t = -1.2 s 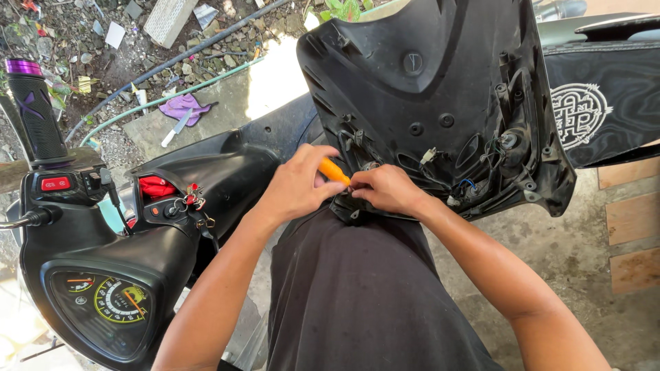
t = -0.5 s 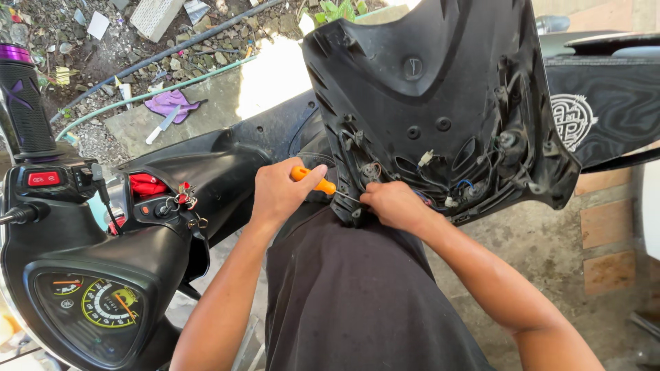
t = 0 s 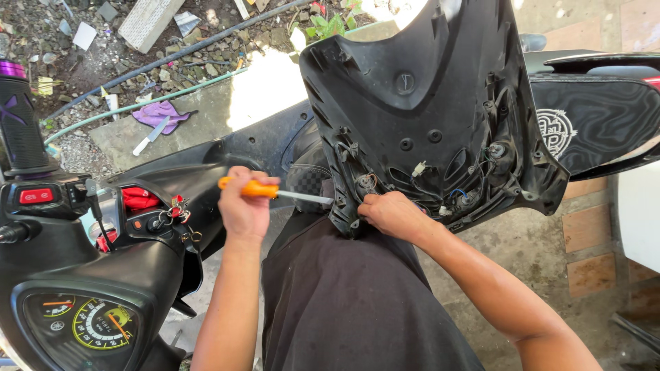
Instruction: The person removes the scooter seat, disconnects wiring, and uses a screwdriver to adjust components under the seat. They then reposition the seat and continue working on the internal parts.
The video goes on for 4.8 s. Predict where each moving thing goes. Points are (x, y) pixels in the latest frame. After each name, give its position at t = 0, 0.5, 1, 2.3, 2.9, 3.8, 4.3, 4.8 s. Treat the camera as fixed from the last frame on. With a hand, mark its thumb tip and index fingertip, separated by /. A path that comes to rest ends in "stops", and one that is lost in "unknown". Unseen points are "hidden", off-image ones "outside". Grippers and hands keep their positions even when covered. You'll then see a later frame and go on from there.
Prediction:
orange-handled screwdriver: (275, 192) (327, 196) (333, 191) (380, 182) (381, 186) (379, 186) (380, 186) (383, 152)
black scooter fairing panel with wiring: (425, 122) (422, 121) (424, 124) (434, 118) (411, 134) (405, 137) (412, 133) (415, 115)
left hand: (244, 177)/(245, 179) (341, 199)/(325, 196) (346, 196)/(329, 186) (414, 216)/(411, 200) (410, 221)/(409, 204) (405, 215)/(406, 201) (407, 209)/(407, 204) (410, 178)/(416, 160)
right hand: (366, 219)/(369, 215) (378, 202)/(377, 197) (542, 152)/(566, 139) (570, 169)/(567, 142) (444, 224)/(451, 221) (442, 227)/(446, 215) (561, 184)/(547, 166) (530, 156)/(521, 122)

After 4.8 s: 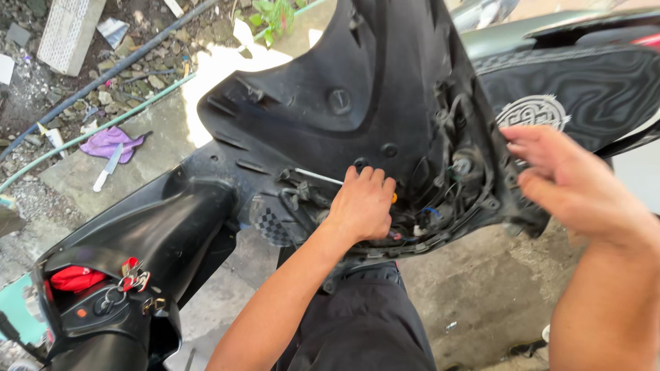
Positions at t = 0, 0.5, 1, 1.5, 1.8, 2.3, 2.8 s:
orange-handled screwdriver: (346, 184) (350, 180) (350, 180) (350, 180) (350, 180) (351, 185) (362, 153)
black scooter fairing panel with wiring: (373, 139) (377, 131) (382, 131) (375, 123) (372, 137) (382, 142) (378, 145)
left hand: (383, 213)/(386, 190) (460, 124)/(449, 109) (461, 119)/(449, 115) (460, 119)/(449, 120) (464, 127)/(452, 124) (382, 212)/(384, 203) (374, 164)/(360, 141)
right hand: (523, 180)/(507, 133) (502, 151)/(503, 93) (451, 67)/(450, 50) (450, 75)/(455, 58) (454, 89)/(463, 69) (489, 101)/(491, 90) (475, 105)/(481, 99)

